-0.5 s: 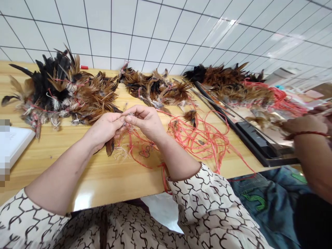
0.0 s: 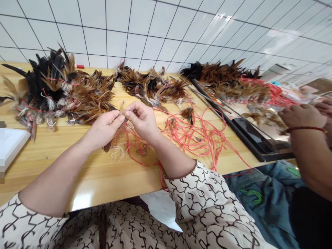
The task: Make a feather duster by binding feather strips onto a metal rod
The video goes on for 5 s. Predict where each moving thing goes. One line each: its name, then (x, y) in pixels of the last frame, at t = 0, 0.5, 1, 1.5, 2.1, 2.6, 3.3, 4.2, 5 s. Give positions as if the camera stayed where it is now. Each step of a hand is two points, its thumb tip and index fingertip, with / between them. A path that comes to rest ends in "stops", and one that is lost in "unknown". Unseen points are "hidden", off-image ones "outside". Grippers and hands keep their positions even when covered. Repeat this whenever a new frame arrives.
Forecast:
brown and black feather bundle: (109, 137) (102, 126) (101, 128) (106, 132) (104, 131) (104, 130) (108, 131) (108, 131) (112, 134)
left hand: (124, 117)/(122, 126) (109, 109)/(110, 117) (109, 107)/(110, 113) (117, 113)/(118, 119) (116, 113)/(116, 118) (115, 112)/(115, 117) (115, 118)/(114, 124) unknown
right hand: (119, 109)/(126, 115) (118, 118)/(117, 114) (123, 125)/(121, 129) (123, 116)/(126, 119) (132, 106)/(137, 107) (122, 110)/(130, 112) (119, 119)/(124, 122) (116, 119)/(119, 125) (125, 120)/(128, 124)

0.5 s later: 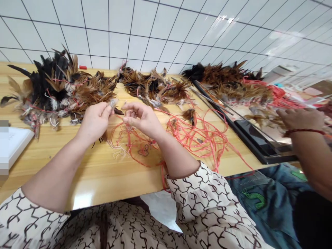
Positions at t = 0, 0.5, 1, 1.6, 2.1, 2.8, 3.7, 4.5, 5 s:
brown and black feather bundle: (104, 126) (103, 128) (108, 133) (106, 131) (106, 131) (110, 131) (110, 132) (114, 134) (106, 132)
left hand: (111, 109)/(112, 117) (112, 107)/(112, 113) (119, 114)/(120, 120) (118, 114)/(118, 118) (117, 113)/(117, 118) (117, 118)/(116, 125) unknown
right hand: (120, 119)/(120, 115) (125, 126)/(123, 130) (125, 117)/(128, 120) (135, 107)/(139, 108) (125, 111)/(132, 113) (122, 119)/(126, 123) (118, 120)/(121, 125) (127, 120)/(130, 124) (121, 119)/(127, 127)

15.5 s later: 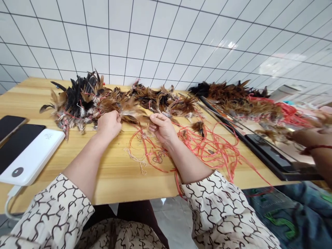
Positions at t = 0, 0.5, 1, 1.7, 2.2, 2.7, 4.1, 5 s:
brown and black feather bundle: (127, 111) (118, 105) (119, 104) (149, 117) (139, 116) (148, 119) (140, 117) (110, 104)
small tuft of light brown feathers: (148, 126) (146, 126) (147, 127) (153, 122) (158, 118) hidden (161, 121) (153, 126)
left hand: (118, 119)/(119, 120) (112, 116)/(110, 115) (114, 113)/(112, 114) (148, 130)/(140, 131) (137, 126)/(134, 128) (143, 131)/(138, 131) (132, 125)/(131, 122) (107, 112)/(105, 108)
right hand: (149, 116)/(153, 119) (147, 118)/(150, 122) (149, 119)/(150, 123) (145, 118)/(147, 124) (159, 110)/(159, 112) (145, 124)/(144, 123) (159, 109)/(162, 114) (151, 116)/(153, 118)

